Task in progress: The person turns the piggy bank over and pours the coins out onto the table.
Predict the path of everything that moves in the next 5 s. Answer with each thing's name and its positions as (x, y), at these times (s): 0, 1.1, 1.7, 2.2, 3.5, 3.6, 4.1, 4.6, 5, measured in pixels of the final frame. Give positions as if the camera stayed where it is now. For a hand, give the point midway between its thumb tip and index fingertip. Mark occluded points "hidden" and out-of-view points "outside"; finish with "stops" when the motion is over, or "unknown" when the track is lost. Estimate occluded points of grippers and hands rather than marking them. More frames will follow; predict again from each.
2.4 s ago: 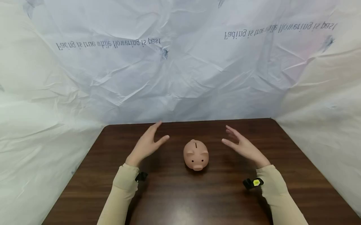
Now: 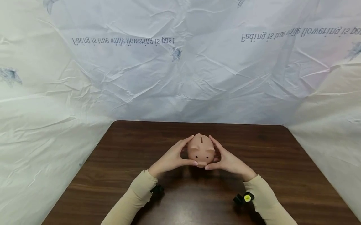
round black plug: hidden (199, 160) (201, 153) stops
left hand: (197, 150) (193, 140) (193, 144) (193, 147) stops
right hand: (209, 151) (207, 152) (209, 151) (207, 153) (202, 154) stops

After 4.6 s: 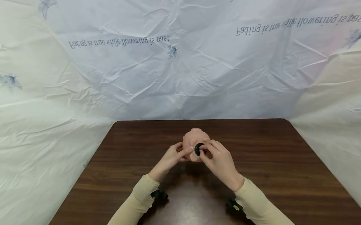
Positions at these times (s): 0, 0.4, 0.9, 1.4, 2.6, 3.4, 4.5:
pink piggy bank: (196, 144) (196, 144) (196, 143) (198, 142) (193, 138) stops
left hand: (192, 146) (192, 146) (192, 145) (192, 145) (189, 141) stops

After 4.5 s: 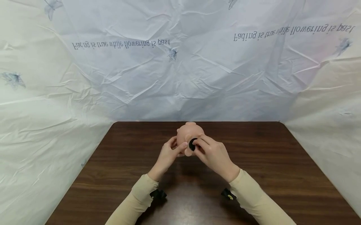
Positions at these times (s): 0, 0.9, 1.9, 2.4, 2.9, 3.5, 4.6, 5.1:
pink piggy bank: (190, 137) (193, 142) (192, 142) (191, 142) (191, 142) (190, 142) (191, 145) (191, 145)
round black plug: (193, 144) (194, 148) (192, 148) (192, 147) (200, 141) (239, 123) (252, 141) (252, 149)
right hand: (196, 147) (195, 151) (195, 150) (196, 149) (203, 142) (242, 125) (255, 141) (257, 150)

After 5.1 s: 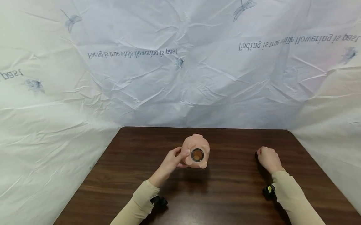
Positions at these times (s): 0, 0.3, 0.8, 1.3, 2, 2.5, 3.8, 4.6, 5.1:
left hand: (190, 150) (190, 151) (189, 150) (189, 150) (189, 150) (190, 151) (193, 155) (191, 150) (193, 157)
right hand: (263, 157) (262, 159) (261, 157) (261, 152) (236, 146) (219, 148) (212, 153) (209, 151) (209, 159)

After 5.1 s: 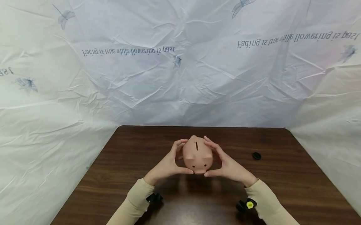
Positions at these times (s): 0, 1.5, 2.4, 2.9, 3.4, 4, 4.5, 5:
pink piggy bank: (197, 154) (196, 163) (200, 158) (202, 142) (200, 154) (202, 144) (200, 157) (200, 157)
left hand: (191, 157) (191, 160) (195, 160) (196, 147) (196, 154) (197, 146) (197, 155) (196, 154)
right hand: (207, 159) (206, 163) (210, 154) (211, 146) (208, 153) (209, 143) (207, 153) (209, 154)

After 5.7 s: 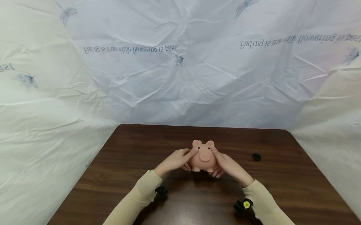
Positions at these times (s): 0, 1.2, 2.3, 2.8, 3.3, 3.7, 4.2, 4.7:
pink piggy bank: (203, 156) (203, 149) (202, 161) (202, 161) (202, 160) (203, 146) (205, 146) (203, 151)
left hand: (198, 154) (197, 150) (197, 158) (196, 159) (196, 153) (195, 147) (196, 147) (196, 151)
right hand: (211, 159) (212, 150) (210, 159) (210, 161) (210, 155) (214, 149) (215, 148) (213, 151)

